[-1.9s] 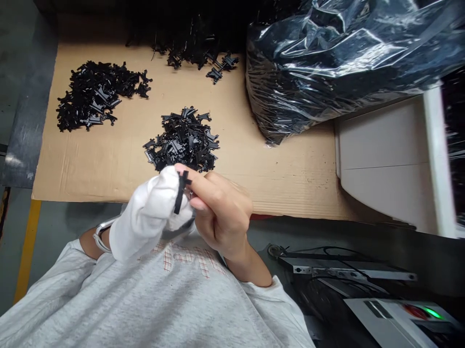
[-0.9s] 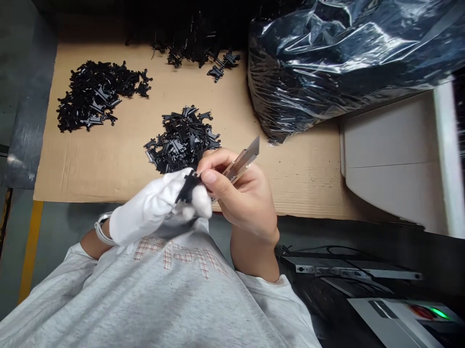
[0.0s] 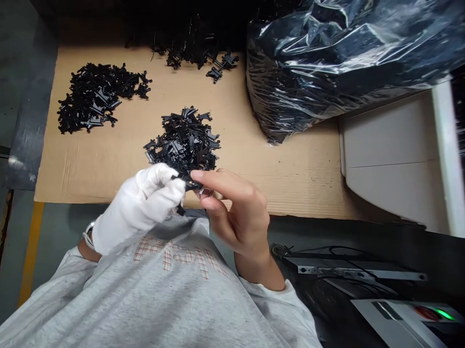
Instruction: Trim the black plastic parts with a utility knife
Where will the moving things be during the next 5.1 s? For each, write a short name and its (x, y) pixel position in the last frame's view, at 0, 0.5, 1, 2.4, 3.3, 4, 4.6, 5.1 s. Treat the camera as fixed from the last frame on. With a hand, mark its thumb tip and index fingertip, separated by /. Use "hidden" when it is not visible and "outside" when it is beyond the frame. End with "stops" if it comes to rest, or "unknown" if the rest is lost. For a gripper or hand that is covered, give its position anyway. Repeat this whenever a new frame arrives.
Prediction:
utility knife: (206, 193) (231, 181) (208, 129) (201, 181) (223, 192) (215, 190) (266, 180) (270, 177)
black plastic part: (186, 188) (185, 174) (193, 136) hidden hidden hidden hidden hidden
black plastic part: hidden hidden hidden (198, 163) (207, 184) (204, 185) (209, 180) (199, 173)
left hand: (193, 179)/(169, 190) (197, 176)/(180, 188) (122, 129)/(112, 126) (195, 166)/(188, 180) (212, 169)/(203, 215) (215, 168)/(203, 219) (204, 160)/(202, 215) (197, 153)/(200, 201)
right hand: (196, 201)/(183, 176) (191, 177)/(189, 172) (189, 131)/(191, 136) (198, 182)/(189, 130) (218, 200)/(199, 142) (206, 198)/(181, 154) (205, 189)/(197, 159) (204, 171)/(201, 172)

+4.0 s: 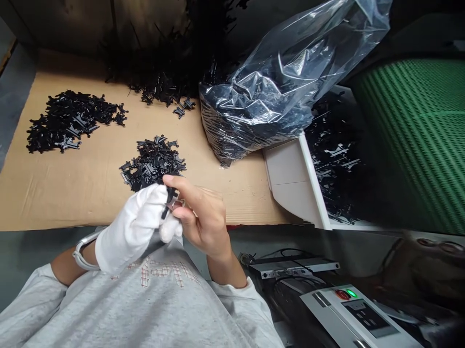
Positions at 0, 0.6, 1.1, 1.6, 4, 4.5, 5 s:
utility knife: (175, 205) (206, 197) (208, 195) (188, 170) (173, 202) (205, 195) (209, 193)
black plastic part: (169, 201) (172, 198) (165, 192) (166, 167) hidden hidden hidden
black plastic part: hidden hidden hidden hidden (165, 202) (169, 197) (168, 188)
left hand: (174, 188)/(169, 230) (169, 182)/(169, 227) (163, 177)/(167, 215) (117, 161)/(121, 162) (160, 193)/(155, 227) (162, 180)/(155, 233) (163, 182)/(155, 218)
right hand: (169, 212)/(150, 177) (168, 204)/(162, 181) (167, 191)/(166, 191) (170, 162)/(168, 172) (167, 211)/(151, 182) (171, 198)/(156, 180) (164, 190)/(166, 194)

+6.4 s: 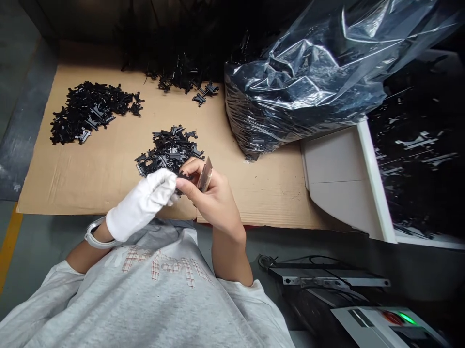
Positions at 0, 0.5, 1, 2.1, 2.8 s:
utility knife: (205, 176) (194, 189) (220, 187) (209, 159) (207, 170)
black plastic part: (182, 181) (169, 188) (169, 189) hidden hidden
left hand: (180, 178)/(175, 192) (167, 176)/(163, 197) (175, 175)/(169, 196) (98, 130)/(97, 132) (109, 143)/(108, 142)
right hand: (170, 178)/(180, 182) (188, 198)/(179, 171) (196, 181)/(185, 164) (188, 153)/(194, 158) (188, 165)/(191, 162)

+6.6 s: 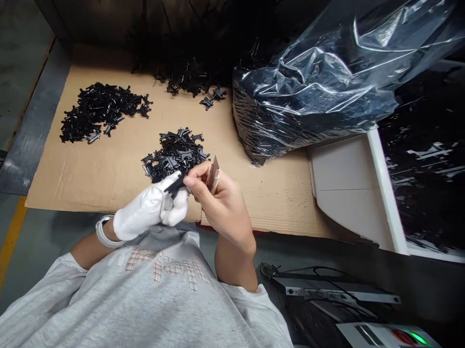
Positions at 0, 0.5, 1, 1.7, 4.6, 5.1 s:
utility knife: (213, 177) (203, 153) (216, 163) (226, 195) (226, 201) (230, 198)
black plastic part: (176, 186) (185, 157) hidden hidden hidden hidden
black plastic part: hidden hidden (129, 147) (180, 184) (181, 205) (176, 200)
left hand: (178, 178)/(183, 201) (110, 139)/(100, 131) (128, 144)/(130, 149) (195, 166)/(164, 202) (194, 160)/(174, 201) (171, 173)/(165, 195)
right hand: (180, 173)/(189, 187) (184, 152)/(190, 161) (190, 154)/(187, 158) (190, 181)/(186, 178) (173, 213)/(181, 189) (171, 199)/(177, 202)

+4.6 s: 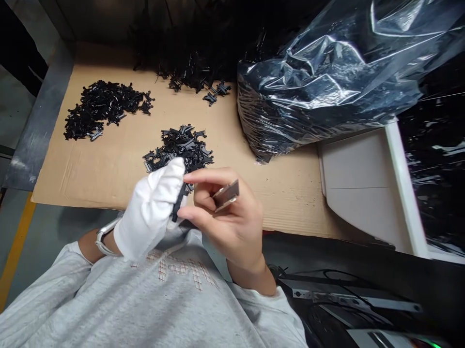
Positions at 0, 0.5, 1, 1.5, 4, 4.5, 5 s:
utility knife: (225, 196) (229, 194) (247, 194) (197, 209) (182, 207) (209, 200) (221, 189)
black plastic part: (179, 200) (175, 196) (172, 197) (168, 199) hidden (162, 196) (175, 191)
left hand: (192, 154)/(173, 197) (170, 168)/(165, 191) unknown
right hand: (171, 208)/(179, 184) (170, 194)/(175, 197) (184, 190)/(196, 204) (193, 220)/(178, 188) (178, 214)/(172, 198) (201, 203)/(186, 183) (176, 188)/(189, 195)

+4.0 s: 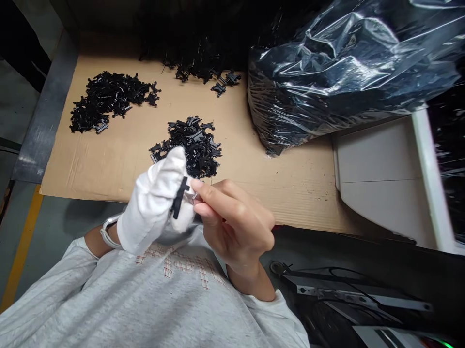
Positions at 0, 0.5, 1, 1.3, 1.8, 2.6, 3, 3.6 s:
utility knife: (195, 196) (225, 188) (238, 176) (235, 176) (210, 187) (228, 178) (208, 146) (210, 160)
black plastic part: hidden (174, 185) (187, 181) (184, 185) (189, 184) (194, 177) (193, 150) hidden
right hand: (191, 204)/(185, 187) (216, 192)/(200, 171) (190, 176)/(202, 185) (231, 174)/(204, 163) (204, 194)/(194, 167) (189, 169)/(192, 177) (190, 145)/(195, 153) (182, 154)/(177, 149)

